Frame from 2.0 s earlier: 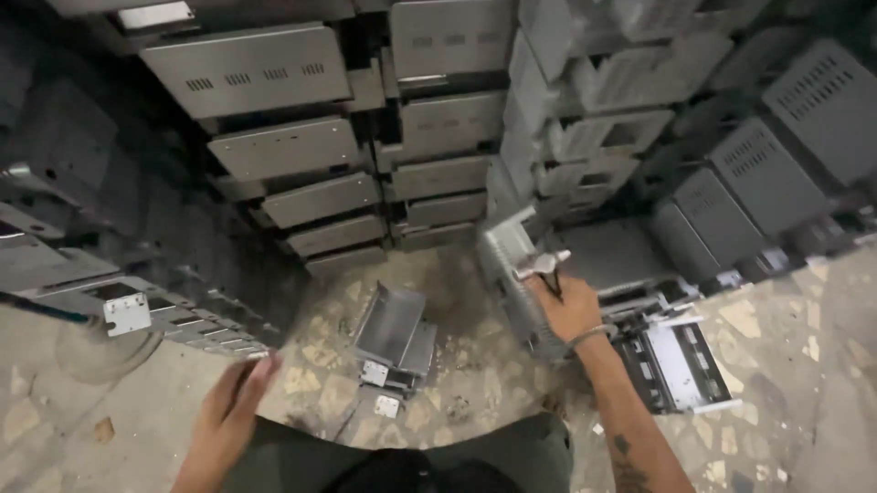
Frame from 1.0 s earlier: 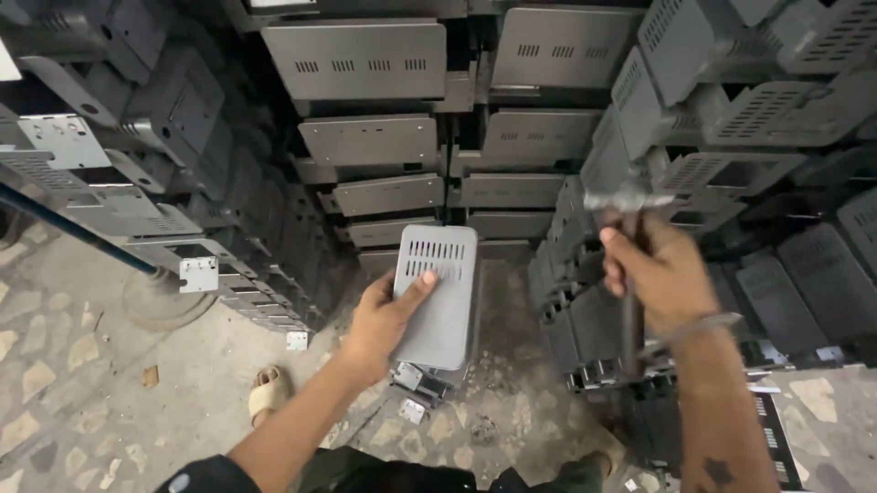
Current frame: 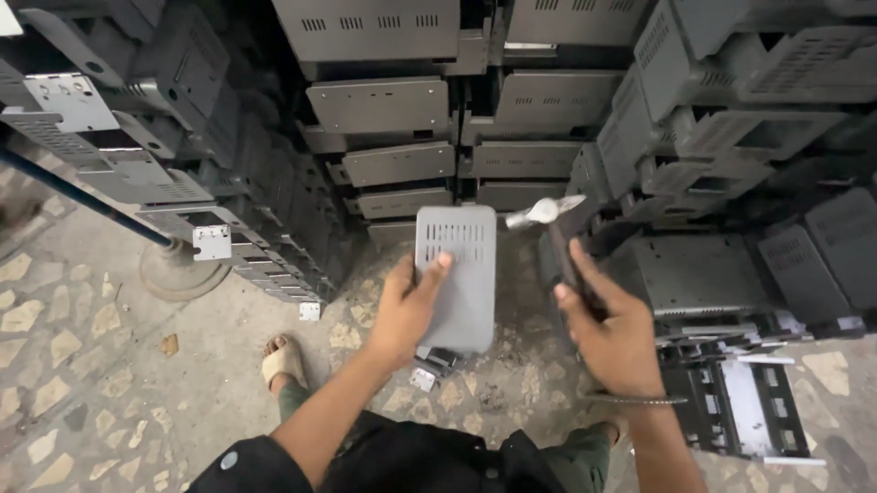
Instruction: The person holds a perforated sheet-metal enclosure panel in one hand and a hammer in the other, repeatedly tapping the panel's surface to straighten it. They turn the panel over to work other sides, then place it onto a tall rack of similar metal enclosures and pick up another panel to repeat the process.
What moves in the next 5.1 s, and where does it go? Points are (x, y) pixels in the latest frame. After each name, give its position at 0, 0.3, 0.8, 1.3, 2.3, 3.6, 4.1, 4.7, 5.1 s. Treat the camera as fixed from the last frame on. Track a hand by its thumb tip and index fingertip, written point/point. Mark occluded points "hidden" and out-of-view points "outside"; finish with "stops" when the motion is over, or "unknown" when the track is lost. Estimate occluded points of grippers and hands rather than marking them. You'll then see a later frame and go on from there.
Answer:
steel hammer with dark handle: (563, 252) (587, 242) (591, 238) (584, 244) (549, 293) (527, 270) (554, 240) (518, 246) (554, 236)
gray perforated sheet-metal enclosure: (456, 278) (454, 274) (455, 291) (451, 283) (436, 229) (434, 212) (425, 201) (408, 194) (411, 194)
left hand: (454, 256)/(449, 276) (454, 254)/(447, 274) (458, 271)/(453, 282) (451, 259)/(444, 274) (391, 190)/(406, 206) (384, 174)/(402, 191) (380, 170)/(393, 183) (370, 160)/(385, 172) (377, 158)/(390, 171)
right hand: (569, 288)/(585, 241) (577, 282)/(598, 240) (583, 281)/(599, 237) (571, 287)/(590, 245) (560, 314)/(563, 273) (527, 302)/(541, 259) (541, 277)/(546, 239) (527, 277)/(533, 242) (538, 274)/(548, 237)

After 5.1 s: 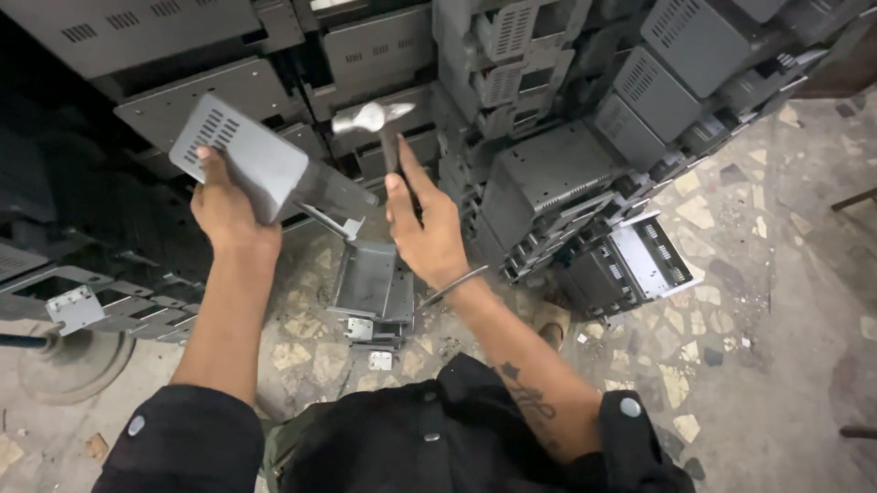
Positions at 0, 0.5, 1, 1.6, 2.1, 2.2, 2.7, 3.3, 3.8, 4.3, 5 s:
steel hammer with dark handle: (389, 149) (379, 156) (415, 149) (418, 150) (414, 215) (413, 229) (424, 161) (418, 137) (427, 131) (411, 151) (410, 196)
gray perforated sheet-metal enclosure: (258, 167) (264, 163) (330, 222) (340, 174) (334, 144) (331, 156) (315, 238) (323, 256) (326, 256) (323, 260) (302, 228)
left hand: (199, 139)/(227, 153) (204, 137)/(231, 151) (344, 171)/(301, 197) (153, 160)/(178, 174) (184, 189)/(247, 184) (196, 171)/(246, 163) (293, 191)/(287, 201) (314, 205)/(308, 218) (318, 207)/(313, 216) (318, 209)/(310, 218) (221, 203)/(249, 216)
right hand: (389, 188)/(387, 154) (380, 195)/(378, 153) (392, 175)/(386, 173) (394, 145)/(397, 174) (412, 151)/(396, 157) (411, 169)/(399, 186) (397, 163)/(411, 182) (391, 161)/(410, 161) (402, 154)/(417, 157) (393, 173)/(410, 172) (395, 191)/(412, 209)

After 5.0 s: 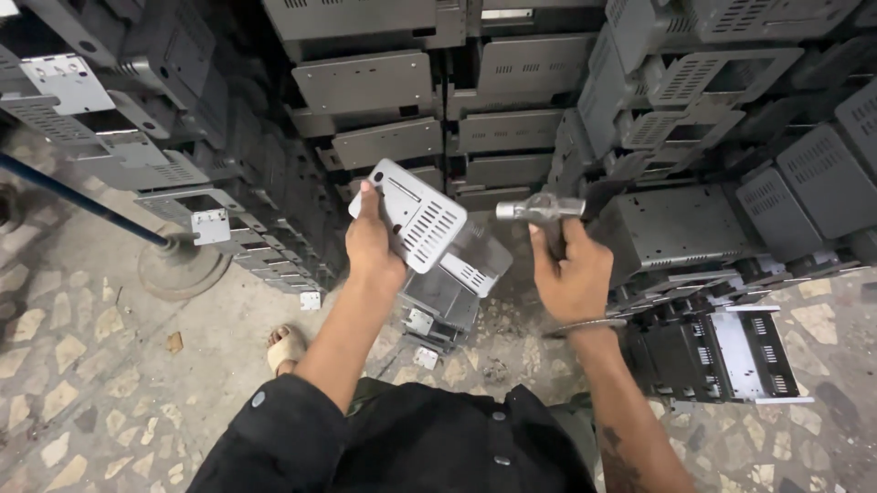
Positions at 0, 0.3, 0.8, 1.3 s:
steel hammer with dark handle: (551, 230) (529, 231) (556, 221) (577, 235)
gray perforated sheet-metal enclosure: (422, 223) (424, 218) (427, 210) (429, 205)
left hand: (364, 181)/(379, 198) (368, 173)/(382, 191) (376, 161)/(384, 178) (375, 156)/(384, 175)
right hand: (538, 221)/(548, 244) (517, 226)/(534, 234) (526, 229)/(537, 236) (550, 231)/(552, 251)

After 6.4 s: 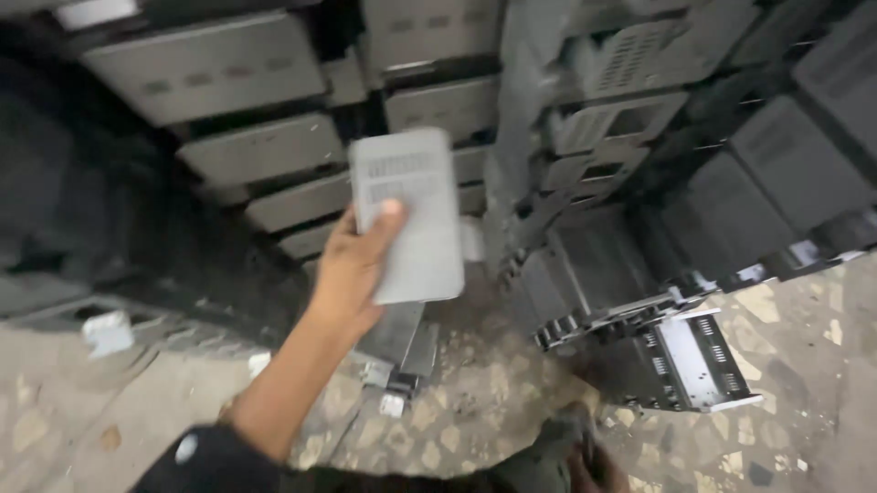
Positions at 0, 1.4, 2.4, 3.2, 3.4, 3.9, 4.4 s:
steel hammer with dark handle: hidden (522, 304) (465, 323) (502, 298) (493, 313) (514, 373) (451, 365)
gray perforated sheet-metal enclosure: (408, 216) (381, 390) (360, 382) (351, 392) (360, 391) (332, 322) (331, 314)
left hand: (387, 217)/(397, 200) (375, 373)/(374, 377) (355, 363)/(356, 363) (352, 372)/(348, 370) (359, 370)/(354, 368) (277, 308)/(302, 299) (281, 300)/(305, 290)
right hand: (569, 448)/(580, 435) (491, 329)/(503, 305) (451, 336)/(473, 301) (490, 312)/(493, 291) (471, 327)/(486, 296) (479, 390)/(489, 353) (445, 395)/(455, 346)

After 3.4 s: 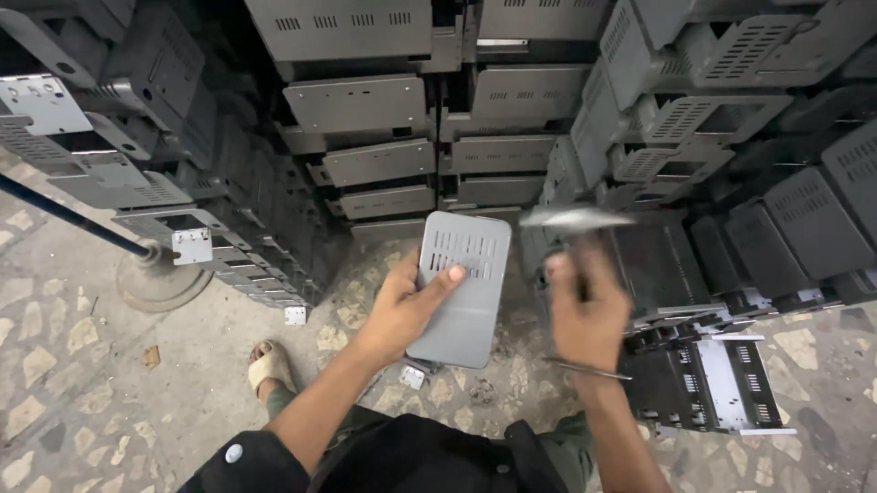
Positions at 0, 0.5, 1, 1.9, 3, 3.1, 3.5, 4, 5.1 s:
steel hammer with dark handle: (581, 251) (604, 293) (538, 286) (600, 299) (619, 292) (617, 302) (550, 339) (584, 341) (580, 294)
gray perforated sheet-metal enclosure: (458, 289) (427, 238) (430, 229) (426, 225) (466, 298) (462, 337) (429, 306) (580, 224) (427, 242)
left hand: (464, 268)/(453, 271) (388, 212)/(403, 214) (396, 204)/(407, 206) (391, 197)/(405, 199) (468, 300)/(455, 289) (458, 378)/(432, 347) (391, 182)/(415, 196) (411, 254)/(473, 245) (381, 200)/(397, 207)
right hand: (559, 259)/(576, 235) (569, 304)/(582, 274) (529, 309)/(543, 272) (566, 309)/(580, 281) (592, 284)/(591, 265) (579, 297)/(571, 264) (533, 342)/(519, 342) (625, 289)/(599, 269) (536, 309)/(533, 324)

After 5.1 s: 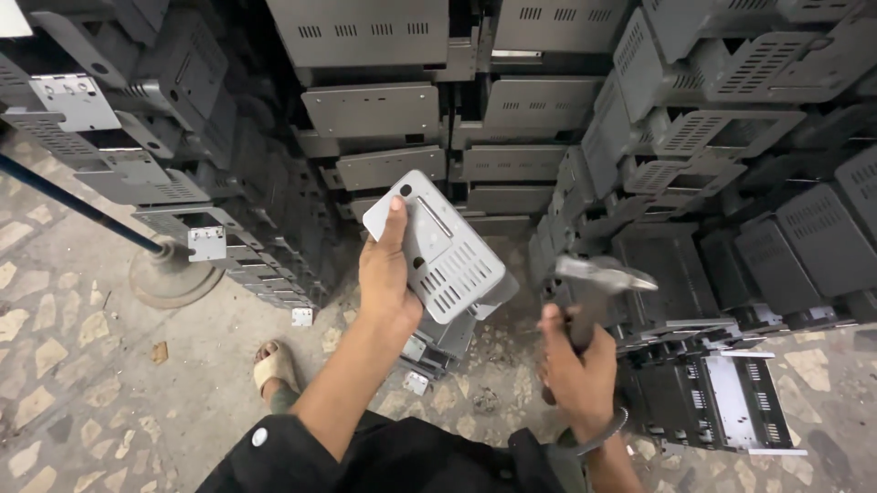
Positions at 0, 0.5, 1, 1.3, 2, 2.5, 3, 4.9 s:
steel hammer with dark handle: (589, 304) (597, 305) (557, 308) (610, 231) (593, 237) (643, 227) (608, 266) (586, 242)
gray perforated sheet-metal enclosure: (438, 248) (434, 243) (437, 241) (457, 272) (468, 284) (473, 294) (472, 290) outside
left hand: (394, 206)/(409, 213) (391, 200)/(405, 206) (400, 196)/(409, 200) (479, 231)/(459, 232) (494, 247)/(474, 245) (507, 266)/(485, 261) (502, 252)/(483, 255) outside
right hand: (545, 317)/(541, 332) (565, 310)/(563, 326) (540, 316)/(540, 329) (584, 259)/(598, 286) (581, 264)/(590, 284) (607, 268)/(618, 276) (588, 276)/(591, 308) (562, 264)/(544, 251)

